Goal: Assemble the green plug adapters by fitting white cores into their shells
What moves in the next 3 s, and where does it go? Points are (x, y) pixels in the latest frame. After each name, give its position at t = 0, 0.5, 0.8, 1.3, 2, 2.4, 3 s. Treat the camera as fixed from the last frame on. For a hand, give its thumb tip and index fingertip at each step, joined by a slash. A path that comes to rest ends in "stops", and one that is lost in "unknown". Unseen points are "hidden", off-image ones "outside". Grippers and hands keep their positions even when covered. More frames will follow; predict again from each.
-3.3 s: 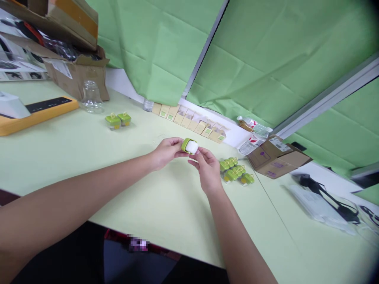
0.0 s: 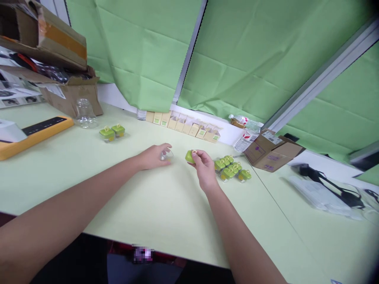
green cap with white core: (191, 157) (180, 162) (177, 163) (178, 167) (241, 182) (241, 179) (237, 179)
small clear plastic shell: (165, 155) (174, 164) (172, 164) (177, 173) (239, 187) (239, 184) (236, 184)
left hand: (171, 164)/(172, 150) (181, 176)/(178, 166) (180, 176)/(181, 165) (182, 170)/(184, 166) (176, 165)/(176, 166) (176, 165)/(176, 166) (135, 136)/(132, 132)
right hand: (192, 153)/(192, 154) (182, 159)/(180, 158) (180, 160)/(178, 160) (181, 164)/(180, 166) (246, 181)/(246, 184) (245, 175)/(246, 177) (195, 149)/(192, 151)

